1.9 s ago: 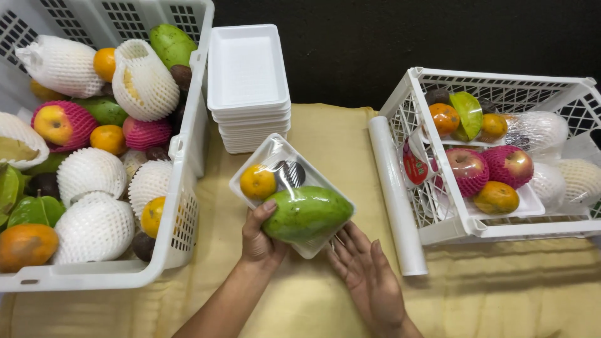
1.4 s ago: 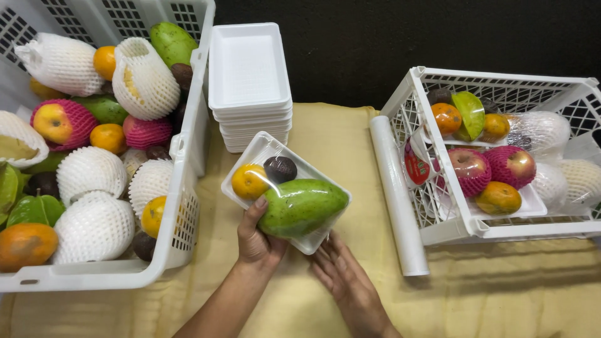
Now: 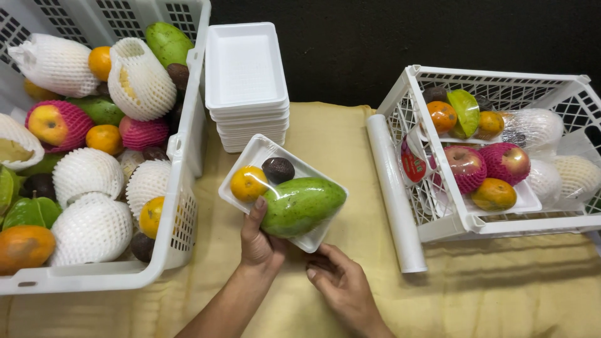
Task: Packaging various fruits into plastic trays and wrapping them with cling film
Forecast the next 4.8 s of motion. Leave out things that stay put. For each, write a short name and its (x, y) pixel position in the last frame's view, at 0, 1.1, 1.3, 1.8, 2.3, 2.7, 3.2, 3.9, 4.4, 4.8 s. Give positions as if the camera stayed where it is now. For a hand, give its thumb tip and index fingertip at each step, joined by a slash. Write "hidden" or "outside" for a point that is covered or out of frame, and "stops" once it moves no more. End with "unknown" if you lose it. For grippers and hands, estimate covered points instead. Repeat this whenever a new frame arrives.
wrapped tray with green mango, orange and dark fruit: (283, 192) (323, 214) (329, 216) (333, 214) (340, 218) (339, 218) (334, 208) (335, 205) (336, 206) (387, 207)
left hand: (262, 201)/(268, 178) (276, 193)/(304, 190) (280, 192)/(308, 187) (278, 181)/(313, 188) (279, 182)/(318, 188) (279, 184)/(322, 190) (271, 183)/(307, 182) (274, 178)/(315, 181) (278, 179)/(315, 181) (297, 185)/(337, 177)
right hand: (309, 270)/(307, 245) (385, 199)/(362, 191) (390, 199)/(363, 194) (391, 190)/(364, 187) (397, 188)/(368, 183) (391, 190)/(368, 190) (389, 194)/(365, 184) (387, 196)/(367, 187) (382, 197)/(365, 188) (434, 218)/(424, 171)

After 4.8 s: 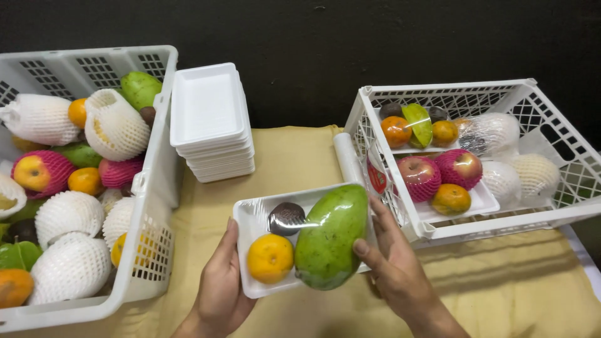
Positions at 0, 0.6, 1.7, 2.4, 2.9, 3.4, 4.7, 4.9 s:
wrapped tray with green mango, orange and dark fruit: (304, 239) (551, 126) (522, 135) (512, 140) (497, 150) stops
white foam tray: (208, 105) (208, 105) (208, 105) (208, 105) (208, 105) (208, 105) (205, 105) (199, 89)
left hand: (237, 219)/(282, 207) (518, 100)/(504, 116) (536, 107)/(518, 87) (524, 108)/(496, 99) (523, 150)/(500, 127) (225, 316)/(218, 267) (154, 137)/(156, 118) (142, 133)/(136, 106)
right hand: (362, 244)/(367, 194) outside/(581, 110) (558, 131)/(536, 139) (540, 140)/(525, 151) (565, 141)/(563, 148) (560, 202)/(555, 190) (223, 135)/(229, 132) (229, 126)/(234, 122)

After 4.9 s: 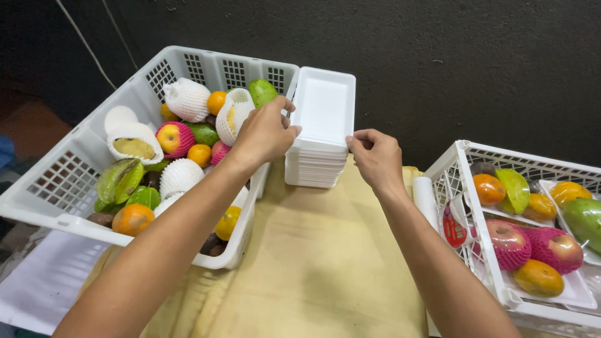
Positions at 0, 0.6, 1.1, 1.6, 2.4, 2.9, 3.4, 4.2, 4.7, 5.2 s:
white foam tray: (323, 106) (346, 227) (334, 260) (331, 253) (336, 252) stops
yellow fruit in white foam net: (135, 144) (135, 144) (135, 144) (135, 144) (135, 144) (135, 144) (132, 144) (132, 142) (209, 162) (317, 240)
left hand: (294, 130)/(292, 110) (295, 235)/(285, 206) (276, 254)/(289, 257) (286, 262)/(284, 259) (253, 326)/(273, 299) (171, 152)/(162, 132) (165, 135)/(121, 124) (163, 146)/(130, 127) (227, 178)/(205, 109) (302, 239)/(295, 209)
right hand: (351, 141)/(353, 138) (404, 234)/(397, 225) (381, 252)/(378, 244) (376, 251)/(383, 238) (373, 250)/(387, 234) (374, 253)/(387, 237) (373, 253)/(387, 235) (374, 253)/(389, 235) (347, 264)/(360, 225) (331, 254)/(336, 220)

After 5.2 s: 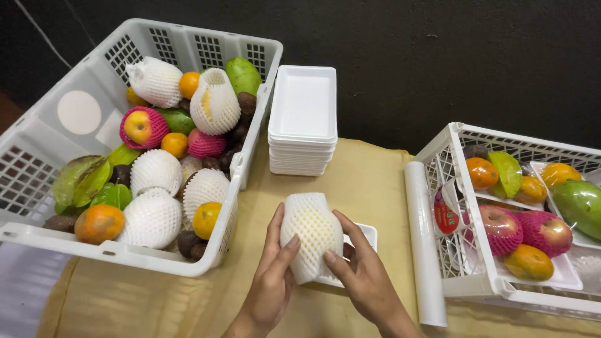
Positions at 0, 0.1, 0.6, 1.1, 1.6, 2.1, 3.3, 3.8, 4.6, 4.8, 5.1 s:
left hand: (295, 239)/(286, 204) (300, 240)/(285, 206) (298, 233)/(294, 213) (316, 259)/(292, 210) (312, 247)/(303, 218) (314, 231)/(313, 211) (329, 242)/(299, 217) (317, 238)/(297, 216) (309, 240)/(295, 220) (309, 243)/(293, 218) outside/(295, 272)
right hand: (327, 254)/(331, 215) (328, 247)/(330, 214) (312, 264)/(322, 220) (309, 261)/(326, 214) (311, 281)/(330, 214) (317, 257)/(336, 223) (320, 256)/(319, 231) (321, 253)/(325, 221) (323, 250)/(327, 227) (327, 251)/(332, 225) (329, 249)/(338, 223)

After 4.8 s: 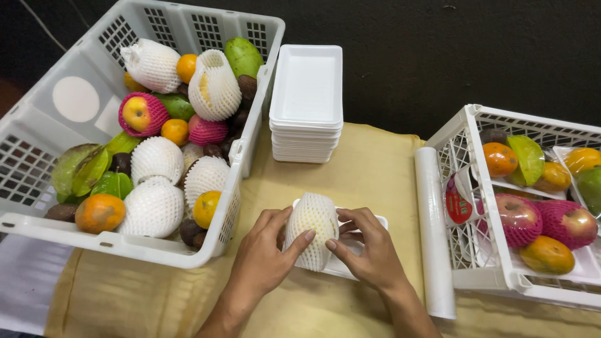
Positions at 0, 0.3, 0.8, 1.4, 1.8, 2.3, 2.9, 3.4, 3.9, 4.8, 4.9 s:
paper-wrapped fruit in white foam net: (157, 160) (157, 160) (157, 160) (163, 158) (159, 152) (127, 102) (343, 255) (369, 243) (392, 246) (371, 237) (372, 235)
left hand: (311, 234)/(294, 208) outside/(294, 267) (169, 142)/(136, 140) (188, 172)/(151, 148) (184, 175)/(153, 140) (159, 127)/(107, 62) (374, 296)/(317, 209) (365, 266)/(343, 221) (377, 284)/(359, 240) (326, 239)/(303, 202) (312, 231)/(295, 202)
right hand: (329, 242)/(334, 215) (332, 241)/(341, 213) (336, 237)/(343, 214) (334, 236)/(341, 213) (335, 235)/(343, 212) (337, 236)/(344, 212) (344, 297)/(361, 227) (391, 276)/(382, 223) (405, 269)/(401, 220) (372, 242)/(394, 218) (384, 241)/(391, 222)

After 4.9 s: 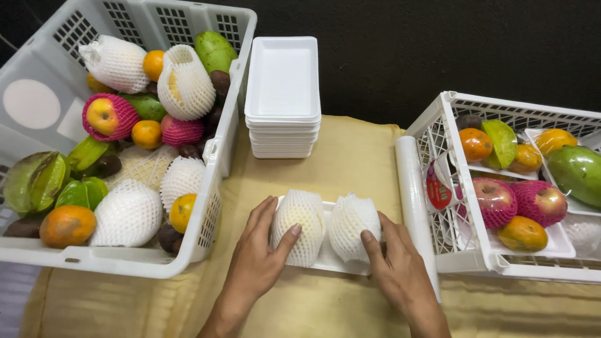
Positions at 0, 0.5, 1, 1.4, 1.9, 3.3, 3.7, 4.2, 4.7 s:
yellow fruit in white foam net: (299, 227) (302, 228) (307, 252) stops
roll of cling film: (416, 217) (416, 217) (420, 221) (414, 231) (400, 256) (388, 270) (385, 272) (386, 287) (380, 285)
left hand: (295, 228)/(276, 199) (297, 233)/(275, 201) (293, 254)/(269, 212) (291, 269)/(277, 238) (336, 199)/(344, 191) (317, 186)/(321, 195) (329, 191)/(335, 193) (322, 192)/(327, 200) (306, 184)/(310, 193)
right hand: (368, 233)/(374, 213) (389, 232)/(410, 208) (415, 234)/(418, 214) (424, 249)/(428, 206) (429, 271)/(383, 232) (416, 280)/(370, 266) (411, 286)/(366, 264) (410, 296)/(366, 257) (413, 297)/(378, 248)

